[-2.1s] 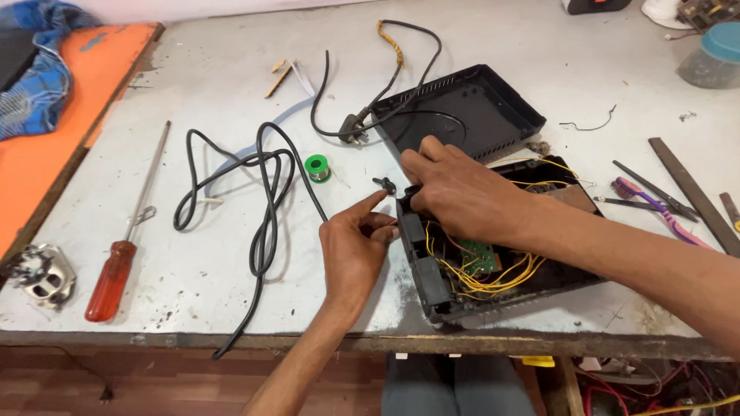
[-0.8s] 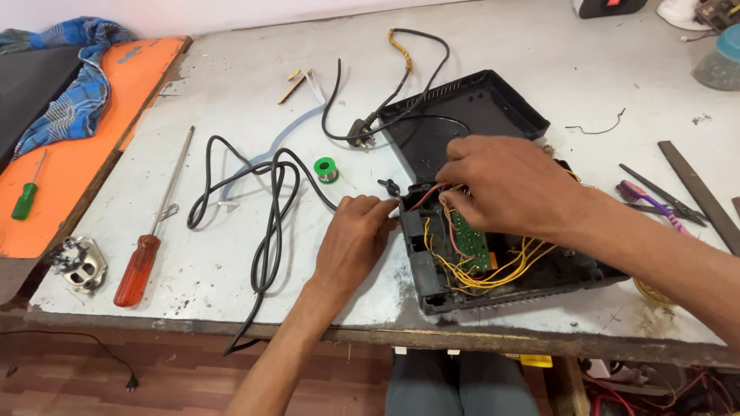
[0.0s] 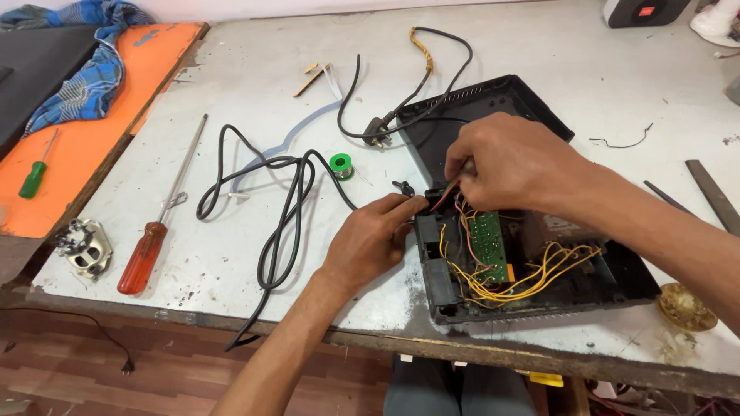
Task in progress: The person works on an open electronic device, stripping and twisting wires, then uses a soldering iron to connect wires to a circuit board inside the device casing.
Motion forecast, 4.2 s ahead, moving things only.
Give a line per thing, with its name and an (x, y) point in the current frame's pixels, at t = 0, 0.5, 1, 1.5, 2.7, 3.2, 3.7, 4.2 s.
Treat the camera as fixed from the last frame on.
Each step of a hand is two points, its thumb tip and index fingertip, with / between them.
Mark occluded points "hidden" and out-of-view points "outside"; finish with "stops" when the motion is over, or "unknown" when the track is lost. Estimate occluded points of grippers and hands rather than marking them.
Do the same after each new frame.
black power cable with red and green wire ends: (298, 206) (296, 208) (304, 204) (315, 217) (290, 243) (293, 249) (291, 245) (284, 252)
left hand: (406, 231)/(426, 200) (403, 233)/(424, 203) (407, 230)/(418, 206) (426, 231)/(417, 207) (425, 234)/(417, 206) (471, 192)/(485, 190) (415, 130)/(434, 144) (423, 133)/(438, 128)
right hand: (466, 174)/(455, 171) (423, 184)/(421, 155) (449, 183)/(446, 175) (497, 149)/(493, 156) (645, 57)/(634, 58) (566, 75)/(546, 65) (484, 278)/(478, 262) (525, 283)/(509, 272)

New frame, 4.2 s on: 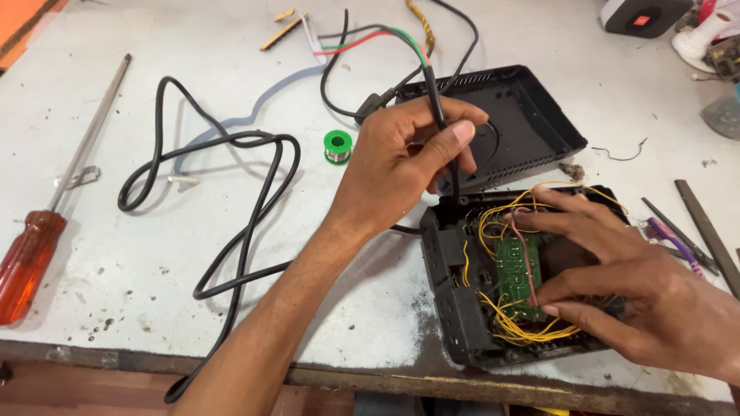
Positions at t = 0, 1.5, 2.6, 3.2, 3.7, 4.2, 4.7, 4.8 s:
black power cable with red and green wire ends: (257, 275) (288, 215) (287, 222) (277, 219) (285, 221) (282, 222) (288, 222) (290, 220)
left hand: (465, 131)/(477, 126) (464, 259)/(494, 223) (501, 168)/(504, 189) (517, 204)/(532, 174) (502, 226)/(524, 180) (506, 233)/(506, 218) (488, 254)/(517, 203) (484, 252)/(517, 202)
right hand: (554, 318)/(537, 305) (681, 138)/(683, 125) (701, 113)/(701, 77) (522, 251)/(535, 260) (554, 175)/(537, 179) (573, 242)/(561, 145) (636, 184)/(604, 168) (651, 186)/(619, 168)

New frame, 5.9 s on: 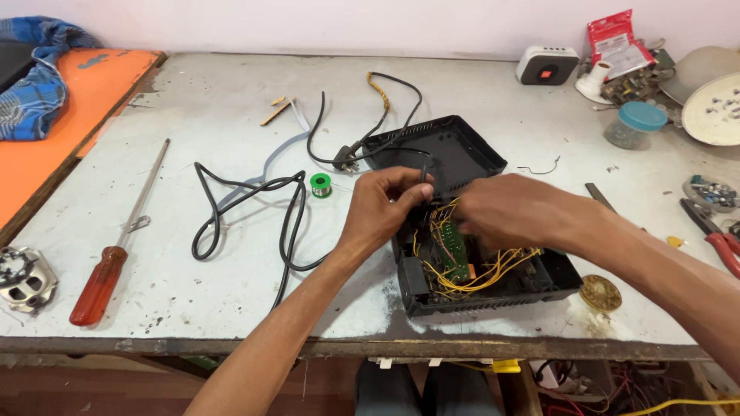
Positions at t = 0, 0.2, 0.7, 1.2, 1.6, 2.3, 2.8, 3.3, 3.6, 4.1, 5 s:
black power cable with red and green wire ends: (291, 220) (295, 216) (295, 215) (295, 214) (295, 212) (294, 212) (298, 209) (306, 206) (307, 205) (304, 206) (301, 209)
left hand: (428, 190)/(430, 182) (432, 192)/(443, 175) (433, 187)/(435, 198) (439, 196)/(438, 205) (423, 201)/(416, 183) (418, 182)/(419, 178) (419, 179)/(431, 155) (455, 214)/(446, 152) (448, 214)/(432, 167) (441, 196)/(422, 184) (433, 208)/(422, 204)
right hand: (485, 232)/(500, 231) (438, 210)/(442, 208) (439, 176)/(432, 157) (461, 197)/(428, 165) (451, 187)/(430, 178) (437, 183)/(429, 176) (446, 154)/(434, 155) (450, 131)/(451, 138) (447, 128)/(448, 144) (459, 116)/(456, 134) (482, 81)/(468, 102)

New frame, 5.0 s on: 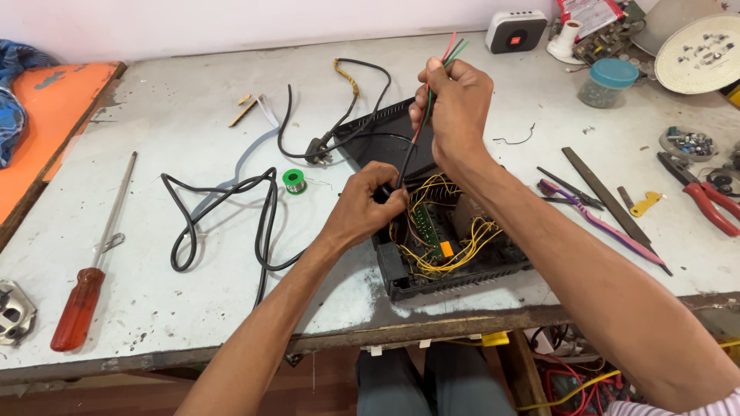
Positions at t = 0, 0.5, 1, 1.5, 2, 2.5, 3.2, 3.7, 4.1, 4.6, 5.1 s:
black power cable with red and green wire ends: (266, 213) (263, 213) (261, 219) (260, 218) (263, 217) (265, 212) (267, 223) (271, 219) (277, 222) (276, 228) (273, 218)
open black device casing with circuit board and transformer: (456, 235) (455, 238) (450, 247) (439, 242) (450, 242) (466, 237) (480, 241) (489, 232) (503, 225) (501, 207) (454, 202)
left hand: (402, 195)/(392, 191) (404, 207)/(389, 191) (405, 216)/(383, 204) (406, 182)/(397, 157) (407, 190)/(395, 187) (410, 200)/(407, 171) (358, 242)/(368, 195) (371, 251)/(355, 201) (363, 244)/(366, 202) (353, 245)/(357, 217) (346, 243)/(352, 207)
right hand: (433, 57)/(423, 81) (465, 61)/(452, 78) (445, 41)/(429, 66) (451, 33)/(433, 58) (443, 14)/(428, 43) (462, 22)/(446, 49) (490, 169)/(477, 162) (465, 177)/(459, 158) (437, 183)/(428, 162) (505, 178)/(481, 167) (480, 189)/(463, 175)

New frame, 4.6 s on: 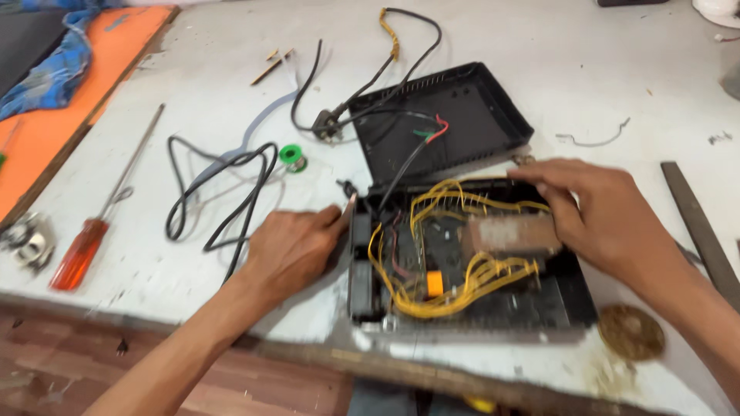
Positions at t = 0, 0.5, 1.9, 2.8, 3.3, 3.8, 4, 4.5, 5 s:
black power cable with red and green wire ends: (252, 202) (258, 189) (227, 181) (176, 203) (189, 237) (194, 235) (205, 235) (218, 232) (208, 235)
open black device casing with circuit board and transformer: (468, 254) (415, 218) (312, 319) (312, 319) (312, 319) (372, 325) (387, 313) (423, 304) (427, 288)
left hand: (336, 233)/(349, 202) (334, 228)/(348, 190) (272, 221)/(280, 192) (262, 243)/(276, 178) (336, 240)/(359, 192) (369, 244)/(359, 182) (361, 242)/(367, 184) (364, 240)/(366, 184) (361, 237)/(368, 178)
right hand: (543, 189)/(514, 168) (513, 193)/(493, 172) (419, 162)/(389, 108) (448, 247)/(444, 228) (407, 290)/(405, 285) (380, 201)/(386, 178) (422, 181)/(429, 170) (443, 153)/(459, 146) (429, 219)/(426, 201)

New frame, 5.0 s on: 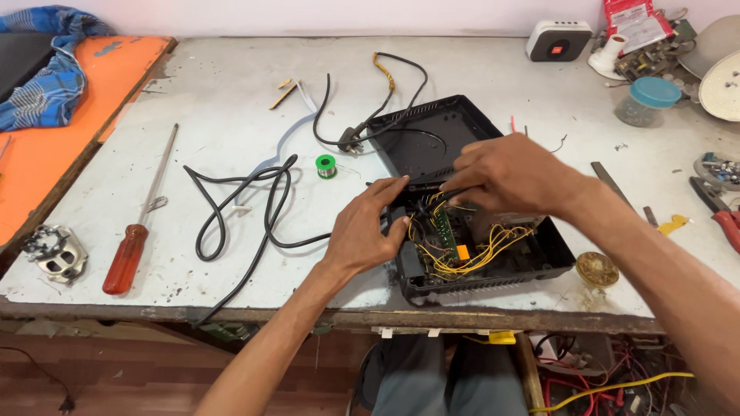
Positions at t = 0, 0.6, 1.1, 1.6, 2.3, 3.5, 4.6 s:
black power cable with red and green wire ends: (271, 233) (313, 208) (319, 202) (324, 195) stops
left hand: (404, 224)/(403, 179) (405, 221)/(408, 178) (481, 180)/(478, 143) (474, 179)/(479, 160) (474, 184)/(480, 151) (475, 175)/(478, 133) (464, 172)/(447, 126)
right hand: (457, 203)/(452, 191) (543, 121)/(535, 114) (527, 149)/(514, 142) (520, 196)/(522, 184) (526, 201)/(519, 184) (504, 166)/(504, 156) (470, 183)/(476, 156)

